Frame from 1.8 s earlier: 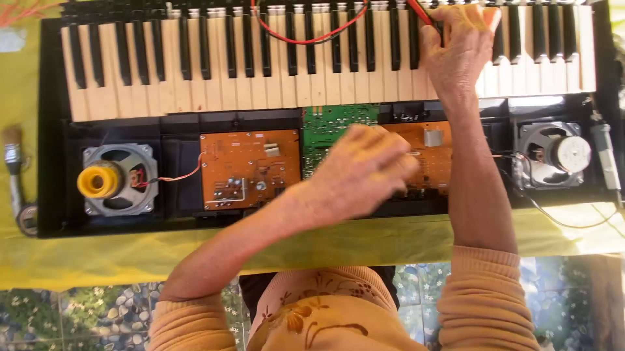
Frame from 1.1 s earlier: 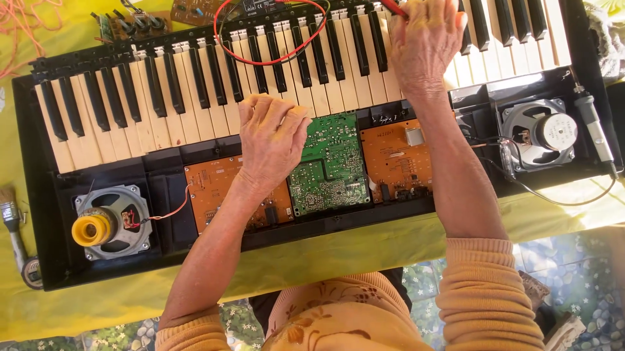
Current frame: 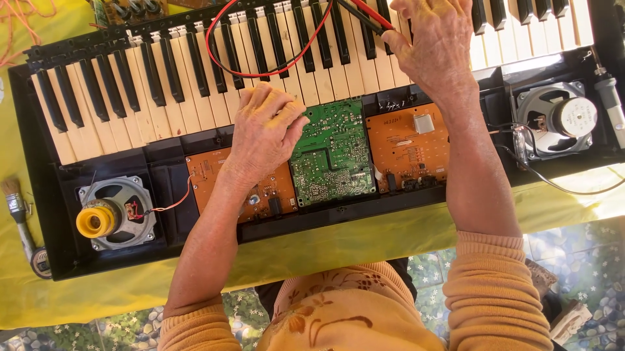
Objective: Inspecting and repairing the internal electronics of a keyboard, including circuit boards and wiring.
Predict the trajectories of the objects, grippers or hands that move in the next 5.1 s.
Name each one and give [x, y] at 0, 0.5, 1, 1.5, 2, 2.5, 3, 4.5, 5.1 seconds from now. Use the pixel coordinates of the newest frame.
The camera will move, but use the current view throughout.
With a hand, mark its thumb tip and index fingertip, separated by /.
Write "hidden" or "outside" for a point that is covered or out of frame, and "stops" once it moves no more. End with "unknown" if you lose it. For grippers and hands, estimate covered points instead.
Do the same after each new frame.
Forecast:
green and tan power circuit board: [333, 152] [331, 153] [332, 153] [332, 154] [332, 154] [327, 155] [329, 155] [335, 162] [337, 177]
left hand: [306, 115]/[298, 113] [293, 129]/[282, 123] [294, 126]/[281, 126] [300, 121]/[283, 124] [302, 118]/[285, 125] [303, 156]/[286, 149] [312, 186]/[295, 166] [308, 197]/[300, 172] [315, 216]/[300, 179]
right hand: [384, 34]/[396, 19] [357, 114]/[378, 122] [357, 112]/[375, 123] [348, 113]/[380, 118] [358, 106]/[382, 119] [358, 106]/[383, 121] [364, 116]/[380, 132] [362, 121]/[372, 132] [369, 125]/[392, 150]

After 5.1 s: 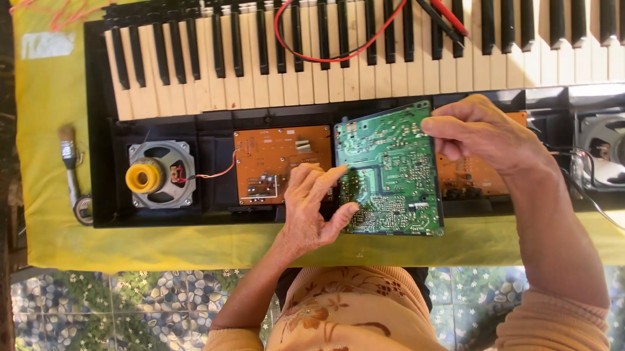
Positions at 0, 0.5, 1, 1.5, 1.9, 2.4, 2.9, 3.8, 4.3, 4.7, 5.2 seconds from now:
green and tan power circuit board: [387, 171] [408, 134] [397, 120] [376, 120] [365, 126] [368, 132] [370, 139] [381, 168] [374, 155] stops
left hand: [355, 206]/[344, 168] [403, 230]/[354, 113] [399, 188]/[373, 100] [342, 181]/[394, 123] [326, 181]/[388, 125] [326, 187]/[394, 133] [319, 200]/[380, 155] [334, 216]/[341, 174] [321, 216]/[324, 175] [340, 213]/[340, 177] [331, 195]/[335, 171]
right hand: [421, 126]/[442, 154] [452, 96]/[460, 141] [406, 73]/[434, 114] [410, 99]/[417, 50] [397, 103]/[407, 55] [409, 96]/[415, 63] [417, 85]/[428, 66] [415, 122]/[414, 119] [417, 104]/[402, 91] [409, 98]/[400, 89] [402, 99]/[397, 90]

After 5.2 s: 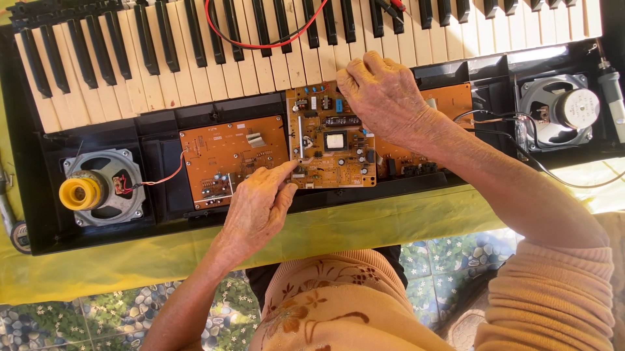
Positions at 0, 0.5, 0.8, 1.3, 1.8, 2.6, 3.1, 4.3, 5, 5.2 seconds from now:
left hand: [291, 186]/[294, 161] [298, 173]/[293, 164] [296, 170]/[294, 164] [304, 170]/[296, 166] [308, 175]/[301, 170] [333, 203]/[315, 172] [333, 204]/[317, 177] [333, 199]/[310, 176] [329, 203]/[309, 181] [326, 203]/[309, 183]
right hand: [353, 80]/[347, 71] [361, 84]/[347, 73] [352, 98]/[351, 76] [382, 108]/[385, 98] [363, 131]/[364, 119] [378, 169]/[376, 152] [423, 116]/[432, 93] [431, 113]/[433, 92] [425, 109]/[435, 94] [429, 107]/[438, 95]

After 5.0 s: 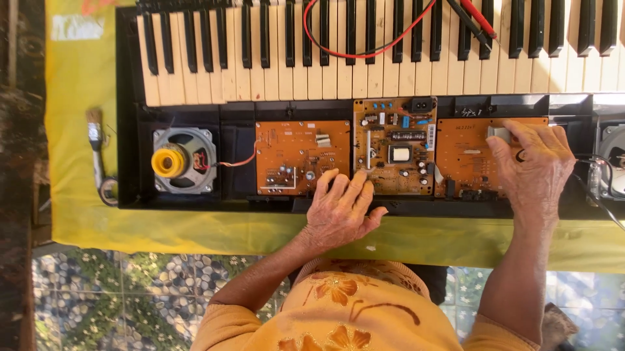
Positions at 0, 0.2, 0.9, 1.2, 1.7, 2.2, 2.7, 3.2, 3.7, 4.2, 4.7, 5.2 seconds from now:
left hand: [386, 209]/[368, 185] [382, 209]/[367, 187] [384, 207]/[371, 183] [388, 209]/[372, 185] [391, 206]/[375, 185] [390, 208]/[375, 186] [390, 208]/[376, 186] [438, 178]/[426, 143] [438, 184]/[439, 145] [438, 189]/[428, 170] [439, 185]/[432, 176] [439, 188]/[434, 178]
right hand: [493, 134]/[507, 121] [497, 133]/[509, 123] [495, 134]/[507, 121] [485, 139]/[508, 120] [487, 135]/[510, 121] [485, 139]/[511, 121] [531, 131]/[546, 114] [514, 88]/[522, 83] [492, 113]/[495, 111] outside outside outside

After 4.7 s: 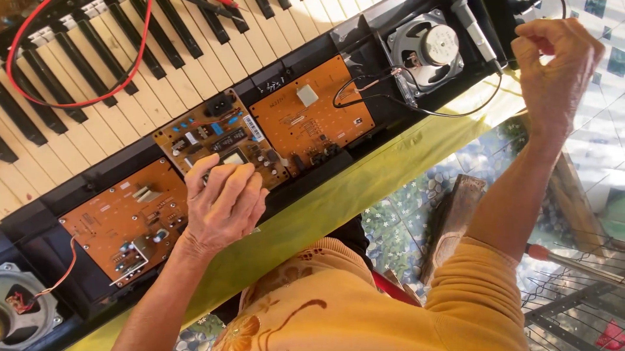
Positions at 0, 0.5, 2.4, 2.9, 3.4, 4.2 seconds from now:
clear-handled tester screwdriver: [404, 89] [404, 89] hidden hidden hidden [358, 78]
thin black power cord: [441, 114] [441, 114] hidden hidden hidden [376, 189]
left hand: [264, 187]/[257, 179] [267, 188]/[261, 179] [265, 171]/[263, 165] [268, 171]/[264, 164] [260, 180]/[258, 181] [299, 163]/[282, 126]
right hand: [523, 39]/[523, 31] [445, 83]/[448, 81] unknown

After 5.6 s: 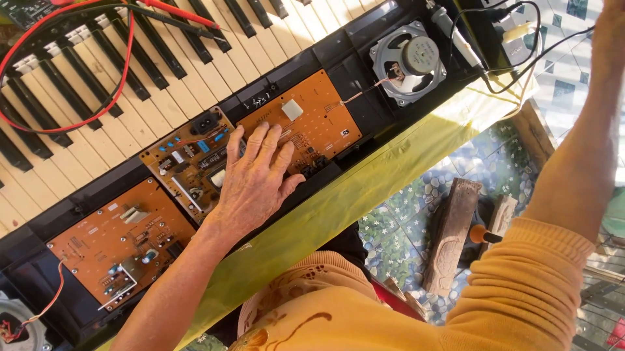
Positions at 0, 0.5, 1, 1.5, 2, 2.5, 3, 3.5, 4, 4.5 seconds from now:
clear-handled tester screwdriver: hidden hidden hidden [295, 77] [233, 90] [234, 95] [237, 91] [238, 92] [245, 90] [307, 67]
thin black power cord: [542, 54] [541, 68] [486, 33] stops
left hand: [302, 176]/[287, 146] [302, 174]/[290, 143] [297, 172]/[288, 144] [293, 173]/[282, 146] [293, 172]/[280, 147] [295, 170]/[280, 148] [294, 171]/[280, 149] [295, 170]/[280, 148] [288, 161]/[278, 146] [208, 130]/[217, 126]
right hand: outside/[621, 11] [560, 56]/[559, 49] [547, 12]/[534, 5] [271, 89]/[262, 87] [215, 105]/[222, 93] [218, 108]/[219, 97] [221, 101]/[225, 94] [221, 101]/[227, 94] [243, 84]/[244, 83] [268, 105]/[263, 93]

